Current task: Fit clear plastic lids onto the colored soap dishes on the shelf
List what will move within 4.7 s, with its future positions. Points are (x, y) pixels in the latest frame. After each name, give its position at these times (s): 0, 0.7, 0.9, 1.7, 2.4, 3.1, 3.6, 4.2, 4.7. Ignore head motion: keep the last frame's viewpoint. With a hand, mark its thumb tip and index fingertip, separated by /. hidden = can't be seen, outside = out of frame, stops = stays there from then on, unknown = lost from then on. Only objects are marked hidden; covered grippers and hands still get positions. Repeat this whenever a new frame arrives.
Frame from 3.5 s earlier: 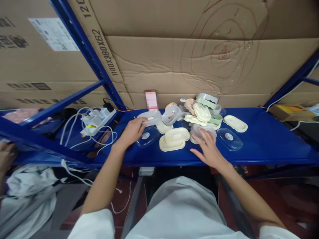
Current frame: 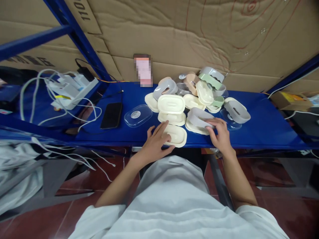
grey slotted soap dish: (201, 119) (173, 131) (174, 130) (174, 130) (170, 130) (169, 133) stops
clear plastic lid: (138, 116) (138, 116) (138, 116) (138, 116) (138, 116) (136, 116) (147, 123) (170, 132) (171, 133)
clear plastic lid: hidden (221, 132) (219, 132) (233, 126) (237, 123) stops
cream oval tray: (174, 135) (170, 142) (171, 141) (172, 142) (168, 142) hidden hidden hidden hidden
cream oval tray: hidden (218, 133) (215, 137) (231, 128) (234, 126) stops
left hand: (172, 146)/(168, 144) (169, 146)/(169, 133) (168, 144)/(168, 132) (167, 145)/(169, 133) (166, 145)/(167, 131) (149, 129)/(150, 118) (147, 129)/(150, 120) (167, 144)/(170, 130) (166, 145)/(169, 133)
right hand: (207, 128)/(205, 124) (187, 143)/(183, 137) (215, 127)/(212, 122) (225, 133)/(233, 120) (178, 139)/(173, 136) (175, 144)/(170, 138) (175, 145)/(178, 123) (176, 144)/(174, 126) (176, 144)/(173, 127)

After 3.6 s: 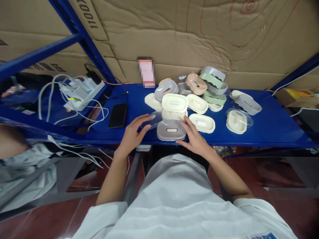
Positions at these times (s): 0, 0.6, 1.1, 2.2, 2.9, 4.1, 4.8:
grey slotted soap dish: (248, 104) (248, 104) (248, 104) (248, 104) (248, 104) (183, 124) (177, 128)
grey slotted soap dish: (171, 131) (173, 131) (173, 131) (275, 120) stops
clear plastic lid: (151, 119) (173, 128) (173, 128) (275, 118) stops
cream oval tray: (201, 123) (201, 123) (201, 123) (201, 123) (181, 130) (179, 135) hidden
left hand: (151, 126)/(154, 118) (170, 141)/(173, 127) (170, 141)/(172, 130) (171, 137)/(173, 124) (171, 139)/(175, 131) (170, 138)/(171, 122) (171, 138)/(172, 132)
right hand: (178, 142)/(181, 120) (179, 141)/(177, 123) (179, 141)/(176, 124) (264, 122)/(288, 120) (211, 128)/(208, 119) (194, 134)/(190, 129) (232, 120)/(241, 110)

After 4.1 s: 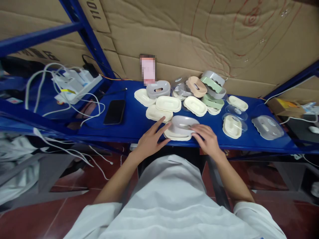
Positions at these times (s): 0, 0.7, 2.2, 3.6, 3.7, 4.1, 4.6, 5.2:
grey slotted soap dish: (183, 125) (177, 129) (176, 130) (258, 105) stops
pink slotted soap dish: (196, 86) (196, 86) (196, 86) (196, 86) (196, 86) (196, 86) (197, 87) (181, 123)
clear plastic lid: (235, 124) (234, 123) (177, 126) (258, 104) stops
cream oval tray: (232, 127) (232, 127) (232, 127) (211, 128) (201, 128) (189, 127) (181, 132) (177, 135)
left hand: (168, 138)/(170, 123) (169, 139)/(171, 133) (168, 139)/(167, 124) (168, 134)/(169, 121) (167, 131)/(166, 117) (161, 127)/(161, 120) (173, 138)/(176, 136) (169, 138)/(169, 120)
right hand: (193, 135)/(189, 130) (229, 124)/(238, 115) (182, 141)/(179, 127) (212, 140)/(211, 133) (207, 141)/(202, 135) (200, 117)/(197, 110) (198, 95)/(199, 90) (192, 132)/(188, 127)

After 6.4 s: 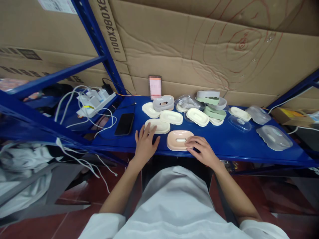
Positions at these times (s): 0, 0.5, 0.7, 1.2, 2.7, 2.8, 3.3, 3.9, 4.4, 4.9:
pink slotted soap dish: (180, 140) (181, 141) (180, 140) (176, 140) (176, 141) (177, 142) (227, 137) (239, 132) stops
clear plastic lid: (184, 103) (184, 103) (184, 103) (192, 120) (177, 138) (178, 139) (228, 135) (240, 130) stops
cream oval tray: (197, 117) (197, 117) (197, 117) (197, 117) (197, 117) (197, 117) (197, 117) (198, 117) (196, 135) (190, 133)
cream oval tray: (158, 126) (158, 126) (158, 126) (158, 126) (158, 126) (158, 126) (158, 126) (178, 137) (164, 133) (156, 130)
left hand: (158, 137)/(158, 127) (179, 152)/(180, 144) (177, 150)/(179, 144) (174, 149)/(175, 145) (172, 149)/(173, 138) (172, 149)/(173, 138) (169, 144)/(172, 135) (173, 148)/(179, 146) (165, 141)/(164, 141) (158, 138)/(158, 137)
right hand: (188, 151)/(184, 147) (180, 108)/(182, 102) (178, 109)/(181, 102) (192, 128)/(193, 119) (186, 152)/(182, 142) (184, 153)/(182, 138) (230, 147)/(234, 133) (201, 126)/(201, 121) (205, 146)/(200, 142) (205, 126)/(201, 119)

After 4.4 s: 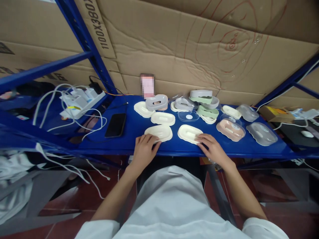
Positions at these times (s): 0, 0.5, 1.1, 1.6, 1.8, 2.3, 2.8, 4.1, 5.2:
grey slotted soap dish: (201, 94) (201, 94) (203, 90) (183, 129) (180, 134) (180, 138) (180, 138) (176, 137) (182, 141)
clear plastic lid: (188, 116) (188, 116) (188, 116) (188, 116) (188, 116) (188, 118) (198, 127) (175, 134) (183, 138)
cream oval tray: (159, 133) (149, 130) (147, 128) (144, 129) stops
left hand: (159, 141)/(159, 141) (152, 139)/(152, 137) (155, 139)/(160, 130) (173, 143)/(178, 130) (172, 144)/(177, 137) (173, 147)/(175, 143) (173, 147)/(176, 143) (172, 144)/(173, 131) (174, 150)/(175, 136)
right hand: (199, 145)/(194, 141) (199, 125)/(195, 118) (204, 98)/(204, 95) (181, 143)/(178, 133) (182, 146)/(175, 140) (195, 122)/(194, 123) (204, 119)/(203, 116) (178, 144)/(174, 133) (187, 154)/(185, 135)

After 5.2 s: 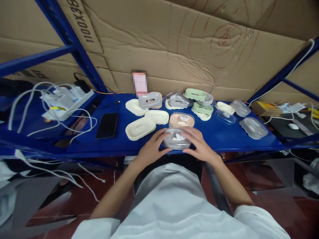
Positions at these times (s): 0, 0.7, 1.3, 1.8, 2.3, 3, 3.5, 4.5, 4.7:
pink slotted soap dish: (181, 121) (181, 121) (181, 121) (181, 121) (181, 121) (181, 121) (176, 121) (221, 103) (221, 103)
grey slotted soap dish: (177, 139) (178, 142) (177, 141) (221, 131) (227, 121) stops
clear plastic lid: (225, 117) (219, 130) (193, 118) stops
clear plastic lid: (182, 119) (182, 119) (182, 119) (182, 119) (182, 119) (182, 119) (176, 118) (222, 101) (222, 101)
clear plastic lid: (178, 137) (179, 140) (179, 139) (222, 130) (227, 120) stops
cream oval tray: (225, 108) (225, 108) (225, 108) (225, 108) (220, 106) (199, 127) (188, 137) (188, 136) (180, 135)
left hand: (169, 149)/(170, 135) (171, 150)/(173, 136) (171, 150)/(173, 135) (170, 147)/(173, 137) (170, 148)/(172, 139) (171, 137)/(171, 122) (169, 128)/(173, 119) (180, 149)/(182, 143) (174, 146)/(173, 143)
right hand: (183, 152)/(180, 134) (221, 139)/(222, 132) (186, 150)/(187, 131) (222, 139)/(230, 126) (217, 103)/(221, 106) (202, 135)/(199, 131) (183, 133)/(185, 113) (219, 102)/(227, 102) (217, 103)/(221, 101)

